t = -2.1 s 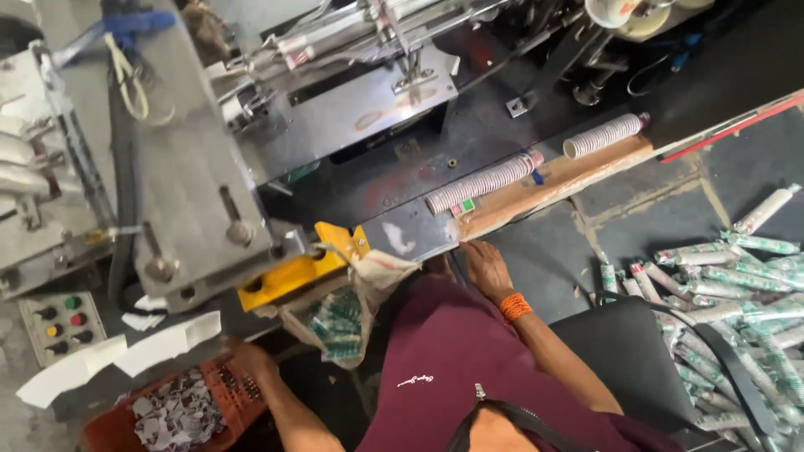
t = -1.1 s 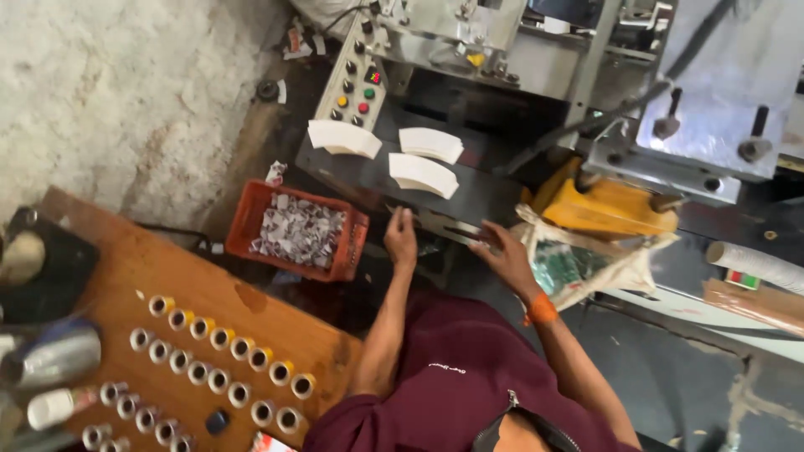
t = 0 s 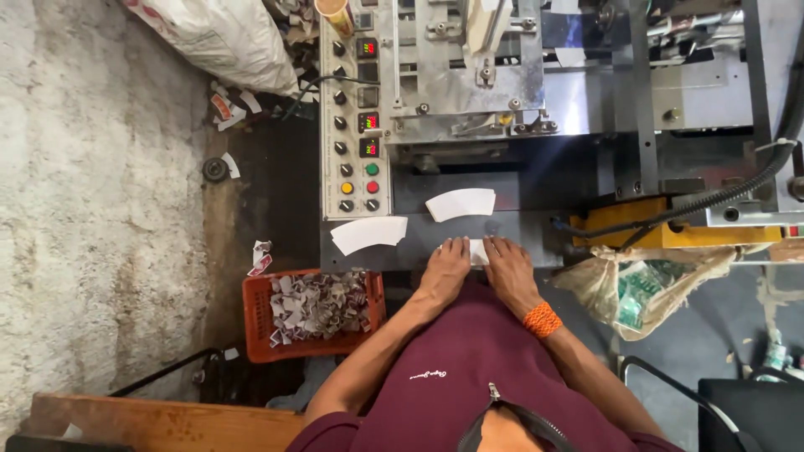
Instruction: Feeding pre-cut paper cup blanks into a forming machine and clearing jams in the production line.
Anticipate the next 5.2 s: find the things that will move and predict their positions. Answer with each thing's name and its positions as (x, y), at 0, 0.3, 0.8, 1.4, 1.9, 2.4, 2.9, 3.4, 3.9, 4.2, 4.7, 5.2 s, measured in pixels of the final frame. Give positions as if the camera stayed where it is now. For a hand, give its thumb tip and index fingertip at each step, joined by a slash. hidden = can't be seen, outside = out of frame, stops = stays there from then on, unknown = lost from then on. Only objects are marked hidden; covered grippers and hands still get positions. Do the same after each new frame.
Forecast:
stack of white paper cup blanks: (461, 203) (461, 203) (461, 203) (461, 203) (442, 205) (461, 206) stops
thin bunch of white paper cup blanks: hidden hidden (438, 100) (451, 196) hidden hidden hidden hidden hidden hidden hidden hidden
thin bunch of white paper cup blanks: hidden hidden hidden hidden hidden (362, 230) (394, 173) (444, 107) (450, 159) hidden hidden hidden
left hand: (459, 264)/(464, 238) (456, 248)/(457, 228) (418, 114)/(422, 92) (442, 204)/(441, 187) (405, 227)/(402, 208) (346, 244)/(350, 222) (379, 192)/(381, 164) (419, 113)/(427, 87) (447, 172)/(443, 149) (452, 208)/(447, 194) (458, 276)/(462, 245) (458, 253)/(459, 234)
right hand: (487, 266)/(486, 237) (487, 252)/(484, 225) (462, 125)/(455, 91) (466, 201)/(465, 176) (449, 207)/(460, 197) (381, 235)/(375, 216) (414, 196)/(401, 165) (473, 116)/(468, 89) (481, 167)/(476, 149) (468, 197)/(476, 185) (488, 275)/(479, 240) (485, 258)/(484, 231)

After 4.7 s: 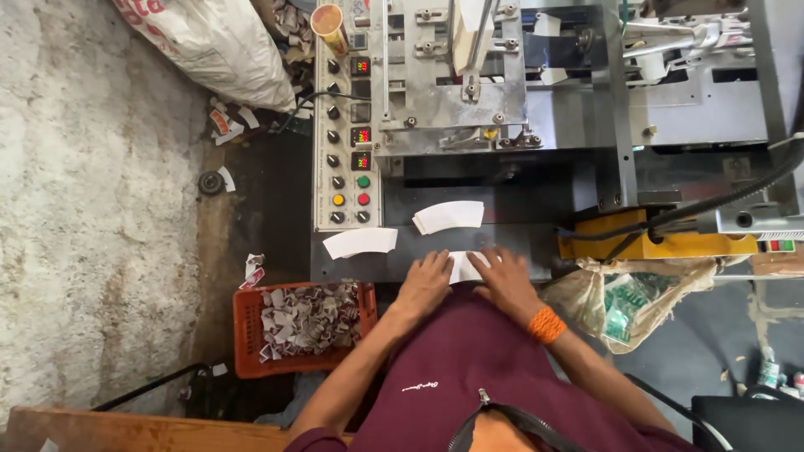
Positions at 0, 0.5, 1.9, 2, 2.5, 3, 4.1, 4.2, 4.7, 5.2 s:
left hand: (448, 286)/(452, 255) (448, 263)/(448, 244) (442, 216)/(436, 208) (441, 219)/(435, 203) (445, 276)/(450, 255) (403, 124)/(409, 101) (441, 216)/(433, 205) (442, 222)/(433, 201) (443, 265)/(449, 242) (407, 122)/(414, 94)
right hand: (478, 286)/(469, 251) (474, 268)/(473, 241) (463, 209)/(467, 199) (465, 211)/(476, 199) (479, 278)/(476, 249) (453, 134)/(450, 97) (463, 205)/(473, 202) (465, 213)/(479, 201) (478, 271)/(474, 243) (458, 125)/(451, 93)

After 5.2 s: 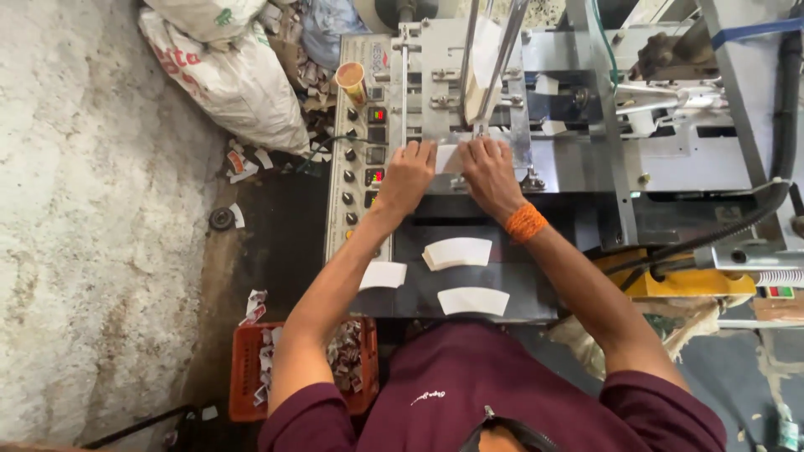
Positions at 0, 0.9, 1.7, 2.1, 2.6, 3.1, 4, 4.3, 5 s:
stack of white paper cup blanks: (457, 252) (459, 252) (458, 252) (458, 252) (458, 252) (463, 252) (477, 264) (490, 290) (444, 286)
stack of white paper cup blanks: (474, 300) (474, 300) (473, 295) (526, 280) stops
thin bunch of white paper cup blanks: hidden hidden hidden (445, 161) (450, 205) hidden hidden hidden hidden
left hand: (421, 169)/(429, 145) (449, 256)/(444, 247) (456, 297)/(458, 275) (419, 169)/(427, 144) (436, 208)/(435, 196) (453, 256)/(432, 240) (491, 298)/(479, 280) (477, 293)/(479, 283) (445, 315)/(418, 262)
right hand: (468, 174)/(463, 145) (465, 246)/(471, 237) (484, 300)/(480, 272) (466, 176)/(462, 149) (476, 209)/(467, 190) (475, 247)/(494, 244) (495, 271)/(512, 245) (510, 297)/(525, 272) (453, 309)/(474, 264)

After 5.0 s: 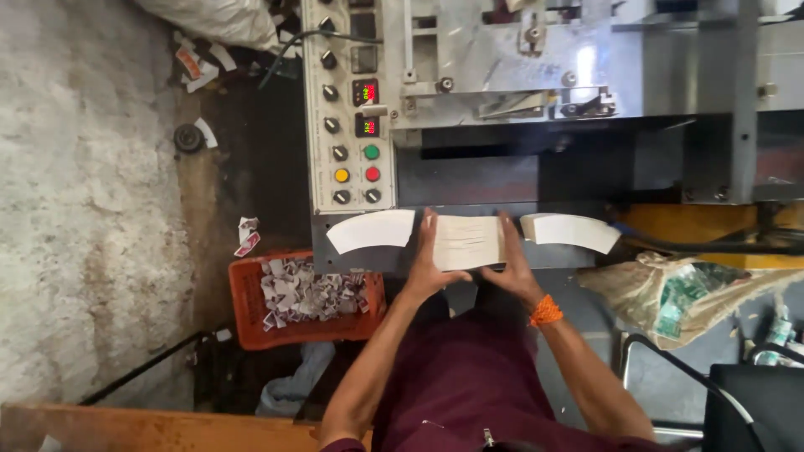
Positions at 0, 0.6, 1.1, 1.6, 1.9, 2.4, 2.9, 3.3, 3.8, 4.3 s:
stack of white paper cup blanks: (469, 242) (475, 236) (474, 235) (475, 240) (482, 261) (570, 198) outside outside outside outside
left hand: (470, 278)/(434, 212) (475, 272)/(439, 207) (468, 263)/(434, 206) (466, 263)/(436, 211) (473, 292)/(442, 234) (549, 234)/(484, 157) outside outside outside/(495, 35) (548, 224)/(543, 204)
right hand: (478, 267)/(506, 211) (471, 264)/(518, 212) (470, 265)/(518, 210) (478, 261)/(520, 210) (490, 282)/(531, 233) (559, 236)/(632, 136) outside outside (631, 4)/outside (553, 263)/(557, 239)

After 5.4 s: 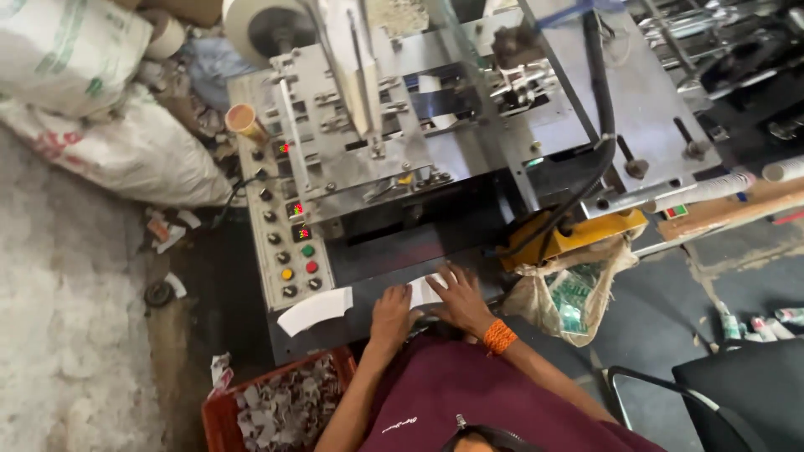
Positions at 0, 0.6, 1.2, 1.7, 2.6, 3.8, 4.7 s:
small stack of white paper cup blanks: hidden hidden (344, 179) (380, 234) (399, 261) stops
left hand: (419, 313)/(408, 287) (415, 305)/(411, 288) (325, 189)/(325, 166) (380, 246)/(376, 231) (410, 307)/(412, 287) (370, 240)/(363, 225) (413, 304)/(413, 282)
right hand: (426, 307)/(431, 270) (437, 298)/(429, 277) (370, 188)/(355, 161) (410, 234)/(391, 216) (443, 301)/(433, 276) (401, 228)/(390, 211) (438, 298)/(427, 272)

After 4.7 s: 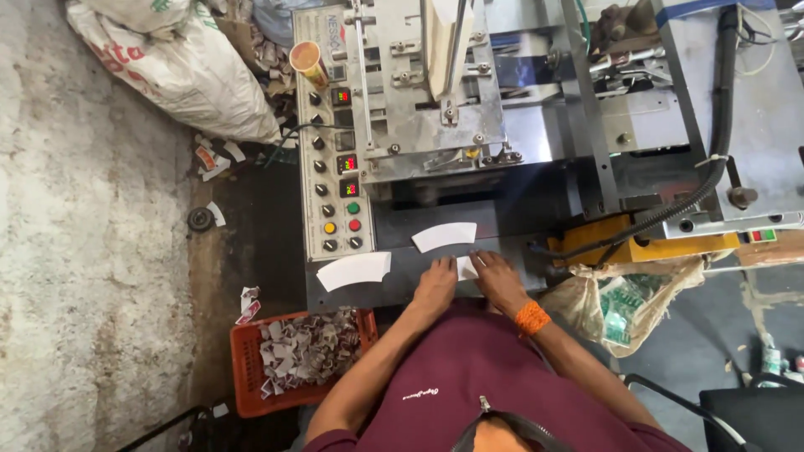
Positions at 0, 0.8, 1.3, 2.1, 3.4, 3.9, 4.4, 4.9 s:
thin bunch of white paper cup blanks: hidden (412, 144) (432, 201) hidden hidden hidden hidden hidden
left hand: (450, 282)/(454, 260) (391, 156)/(394, 138) (420, 210)/(420, 195) (451, 281)/(453, 260) (422, 218)/(419, 196) (437, 242)/(434, 222) (457, 283)/(452, 256) (387, 166)/(392, 137)
right hand: (477, 281)/(471, 253) (431, 158)/(426, 132) (460, 212)/(447, 186) (482, 278)/(473, 252) (459, 207)/(444, 186) (462, 238)/(467, 223) (474, 280)/(470, 254) (435, 163)/(424, 133)

